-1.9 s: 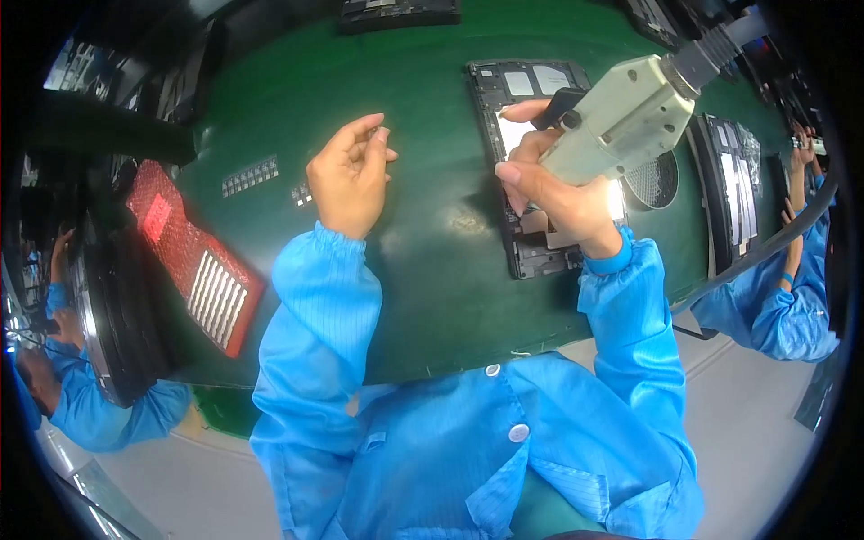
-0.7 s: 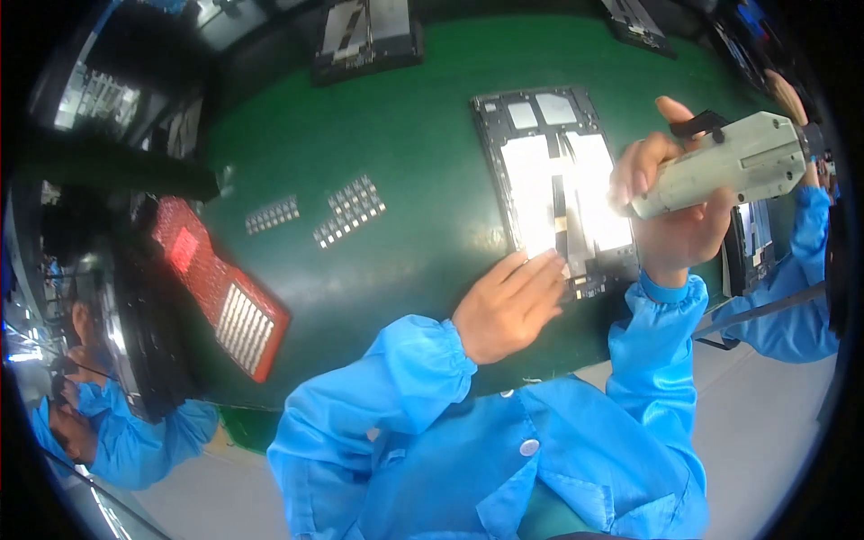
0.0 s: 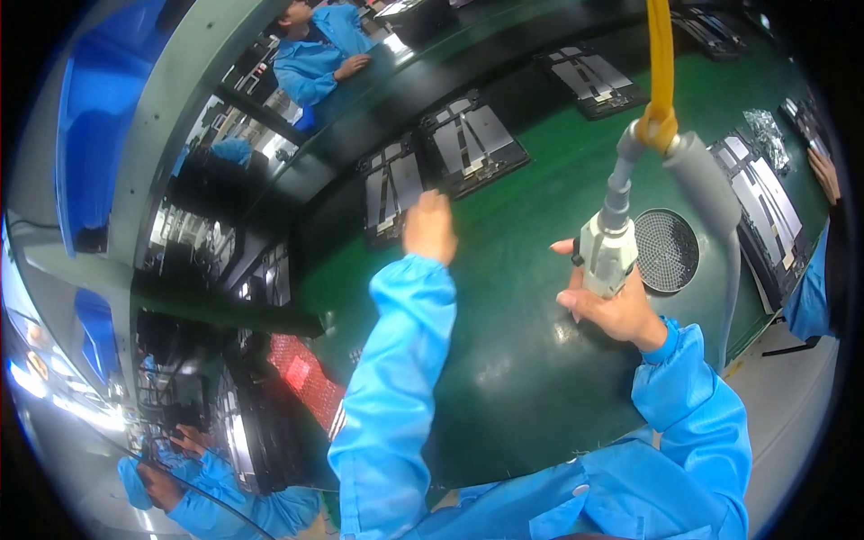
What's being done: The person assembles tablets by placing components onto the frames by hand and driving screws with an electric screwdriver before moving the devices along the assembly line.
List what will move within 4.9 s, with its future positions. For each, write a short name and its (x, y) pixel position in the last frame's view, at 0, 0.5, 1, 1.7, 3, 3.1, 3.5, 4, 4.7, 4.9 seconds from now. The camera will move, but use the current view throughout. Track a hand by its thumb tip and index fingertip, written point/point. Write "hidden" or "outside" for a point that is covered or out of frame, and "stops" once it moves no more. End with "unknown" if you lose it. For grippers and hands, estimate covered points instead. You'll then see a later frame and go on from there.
pale green electric screwdriver: (607, 254) (603, 256) (672, 193) (665, 204) (683, 165) (686, 174) (681, 178) (691, 201) (568, 226) (570, 227)
black tablet frame with silver panel: (391, 189) (380, 186) (496, 304) (548, 299) stops
small metal bracket: hidden hidden hidden hidden hidden (529, 367) (520, 352) (530, 345) hidden hidden
left hand: (439, 221)/(441, 204) (358, 233)/(355, 210) (454, 353)/(456, 335) (521, 353)/(504, 314) (506, 364)/(504, 357) (521, 369)/(519, 363) (519, 353)/(513, 349) (556, 390)/(536, 344) (581, 369)/(558, 325) (581, 370)/(558, 326)
right hand: (560, 300)/(562, 242) (560, 302)/(560, 252) (609, 238)/(616, 200) (605, 261)/(605, 215) (622, 204)/(625, 179) (627, 204)/(627, 173) (625, 206)/(634, 171) (618, 234)/(614, 202) (506, 295)/(503, 257) (507, 295)/(507, 255)

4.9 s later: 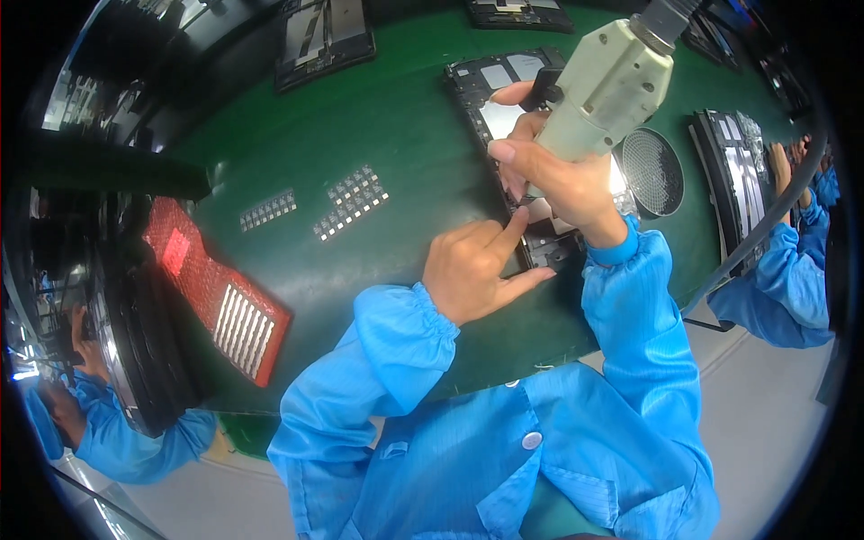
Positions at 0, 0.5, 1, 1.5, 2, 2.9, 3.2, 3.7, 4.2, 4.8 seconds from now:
pale green electric screwdriver: (607, 90) (619, 108) (735, 121) (710, 98) (691, 91) (623, 118) (622, 136) (714, 134) (664, 151) (555, 156)
black tablet frame with silver panel: (540, 162) (540, 162) (540, 162) (540, 162) (540, 162) (540, 162) (540, 162) (540, 162) (564, 58) outside
black tablet frame with silver panel: (520, 11) (520, 11) (520, 11) (520, 11) (520, 11) (520, 11) (520, 11) (520, 11) (520, 11) (365, 8)
left hand: (541, 273)/(525, 211) (506, 252)/(489, 202) (359, 213)/(338, 194) (362, 237)/(336, 198) (359, 225)/(344, 201) (374, 188)/(369, 173) (372, 188)/(369, 176) (515, 265)/(508, 217) (493, 137)/(510, 100) (345, 63)/(351, 40)
right hand: (495, 146)/(500, 98) (506, 143)/(518, 98) (658, 118)/(663, 90) (655, 97)/(663, 80) (641, 99)/(647, 84) (507, 175)/(508, 117) (499, 191)/(503, 147) (607, 126)/(613, 75) (566, 158)/(582, 109) (530, 173)/(540, 142)

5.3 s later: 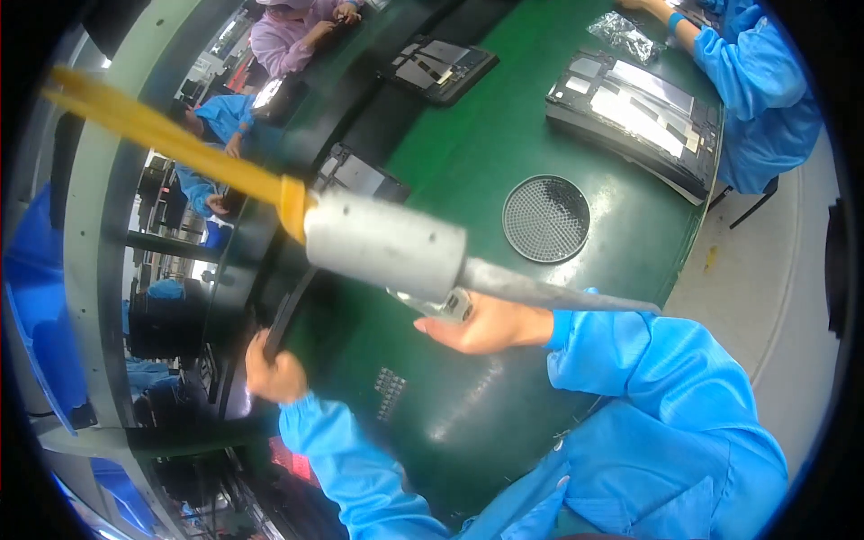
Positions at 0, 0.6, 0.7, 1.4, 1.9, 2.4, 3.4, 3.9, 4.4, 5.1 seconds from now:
pale green electric screwdriver: (439, 297) (487, 161) (488, 174) (515, 160) (525, 144) (521, 136) (526, 140) (529, 143) (408, 290) (412, 303)
black tablet frame with silver panel: (290, 310) (472, 331) (469, 325) (468, 315) stops
small metal bracket: hidden hidden hidden hidden hidden hidden (472, 386) (473, 381) (471, 371) (468, 367)
left hand: (274, 353)/(265, 331) (516, 430)/(498, 395) (512, 422)/(493, 387) (533, 376)/(512, 354) (485, 360)/(482, 352) (459, 369)/(451, 363) (467, 391)/(464, 385) (470, 385)/(460, 381) (479, 388)/(469, 378) (482, 387)/(471, 374)
right hand: (422, 321)/(417, 301) (466, 220)/(456, 191) (461, 238)/(448, 206) (472, 227)/(461, 184) (484, 213)/(478, 177) (480, 207)/(472, 174) (486, 206)/(472, 168) (488, 206)/(473, 165) (395, 367)/(377, 327) (406, 373)/(389, 344)

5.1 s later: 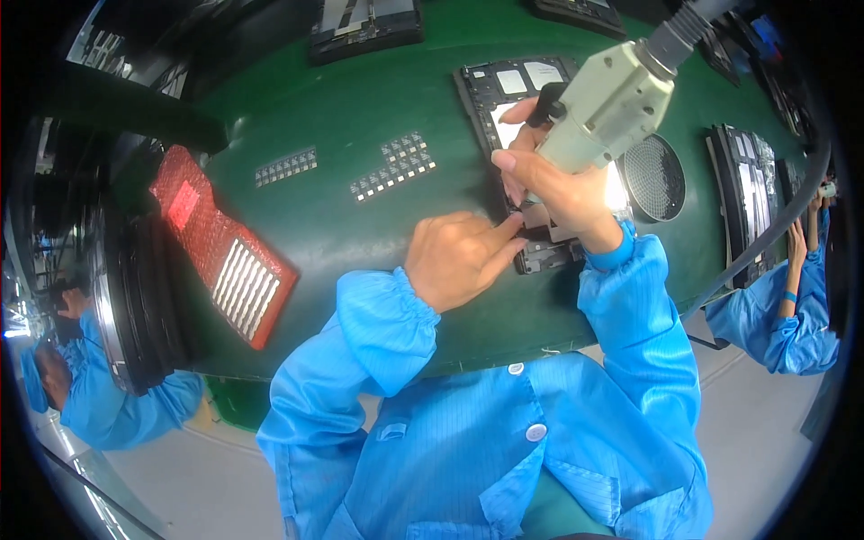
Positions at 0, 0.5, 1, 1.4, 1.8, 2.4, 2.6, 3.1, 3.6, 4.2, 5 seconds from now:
pale green electric screwdriver: (607, 108) (617, 120) (646, 110) (658, 117) (652, 118) (658, 122) (660, 122) (652, 125) (644, 129) (689, 133) (688, 133)
small metal bracket: (521, 213) (525, 214) (519, 214) (517, 221) (519, 216) (517, 218) (516, 216) (514, 217) (512, 221) (491, 228) (509, 212)
left hand: (517, 245)/(517, 223) (518, 248)/(517, 227) (514, 247)/(514, 223) (511, 237)/(509, 225) (505, 229)/(507, 207) (506, 230)/(506, 216) (503, 229)/(506, 215) (502, 229)/(503, 219) (502, 230)/(499, 215) (485, 235)/(473, 212) (506, 216)/(501, 210)
right hand: (499, 157)/(505, 113) (507, 157)/(513, 110) (530, 141)/(533, 90) (538, 146)/(542, 90) (529, 155)/(532, 97) (526, 162)/(528, 98) (527, 159)/(532, 97) (519, 164)/(522, 103) (511, 170)/(515, 109) (568, 147)/(577, 93) (575, 147)/(585, 96)

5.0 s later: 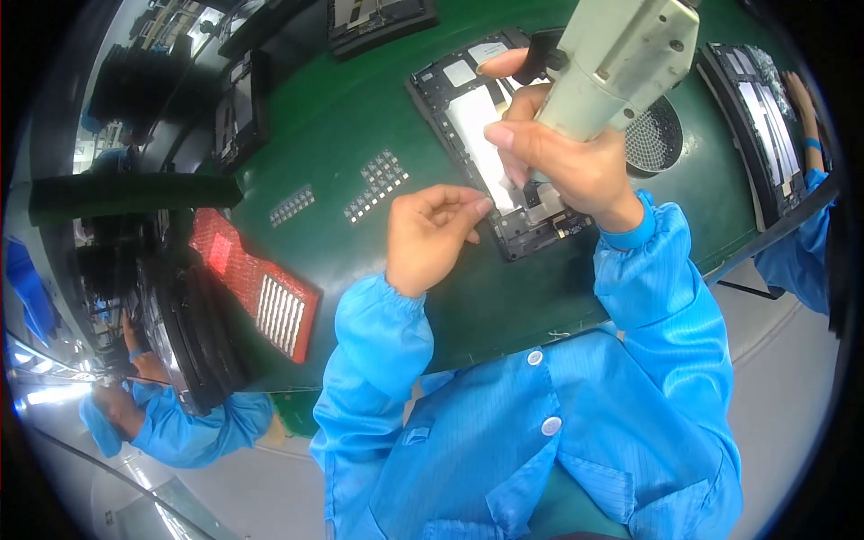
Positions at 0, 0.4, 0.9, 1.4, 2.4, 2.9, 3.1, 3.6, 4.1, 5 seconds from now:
pale green electric screwdriver: (621, 61) (618, 58) (555, 60) (528, 67) (707, 47) (677, 40) (674, 39) (677, 67) (556, 97) (551, 114)
left hand: (486, 206)/(483, 201) (488, 201)/(483, 194) (506, 236)/(499, 213) (510, 240)/(499, 212) (500, 240)/(496, 210) (496, 240)/(492, 211) (465, 225)/(458, 194) (504, 273)/(506, 244) (553, 276)/(565, 248) (555, 256)/(563, 230)
right hand: (491, 129)/(489, 71) (489, 129)/(482, 64) (449, 146)/(444, 92) (442, 155)/(429, 109) (620, 57)/(626, 26) (605, 59)/(610, 30) (605, 59)/(610, 35) (545, 108)/(547, 49) (456, 186)/(445, 129) (462, 194)/(453, 141)

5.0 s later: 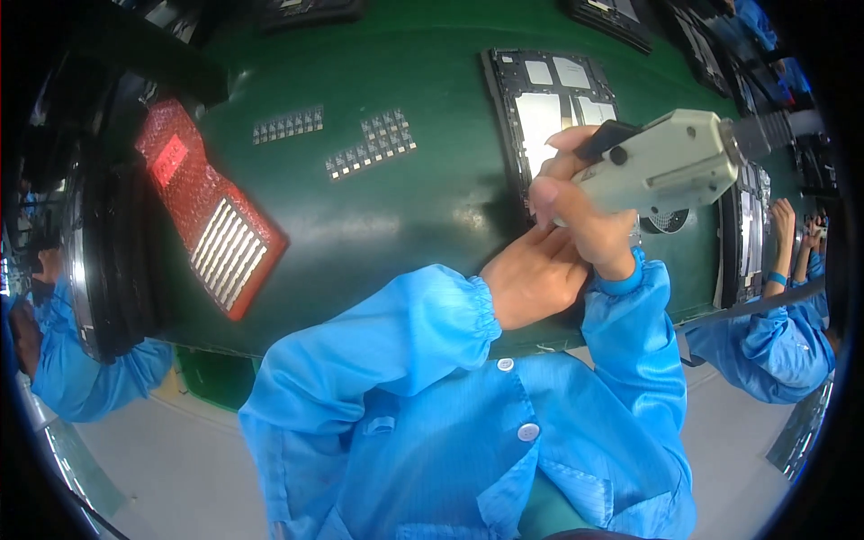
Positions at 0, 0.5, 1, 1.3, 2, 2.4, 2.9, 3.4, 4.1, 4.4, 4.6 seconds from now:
pale green electric screwdriver: (659, 165) (695, 168) (649, 167) (636, 155) (771, 189) (752, 180) (749, 176) (766, 200) (780, 205) (786, 205) (791, 211)
black tablet frame with silver panel: (560, 148) (482, 22) outside outside outside outside outside hidden hidden hidden hidden
black tablet frame with silver panel: (311, 11) (311, 11) outside outside (587, 146) (589, 180) (607, 177) stops
small metal bracket: hidden hidden hidden hidden hidden hidden hidden hidden (439, 139) (531, 190) (556, 217)
left hand: (563, 276)/(581, 255) (477, 96)/(481, 76) (284, 33)/(293, 9) (248, 36)/outside (512, 195)/(554, 150) (548, 310)/(584, 276) (574, 300)/(596, 271) (454, 165)/(448, 135) (429, 137)/(421, 127) (524, 187)/(517, 179) (552, 224)/(551, 214)
right hand: (539, 189)/(553, 137) (627, 174)/(631, 102) (594, 180)/(592, 135) (598, 180)/(596, 139) (729, 161)/(733, 142) (710, 164)/(715, 143) (706, 160)/(711, 146) (726, 172)/(729, 146) (737, 180)/(741, 150) (744, 181)/(744, 146) (739, 191)/(741, 145)

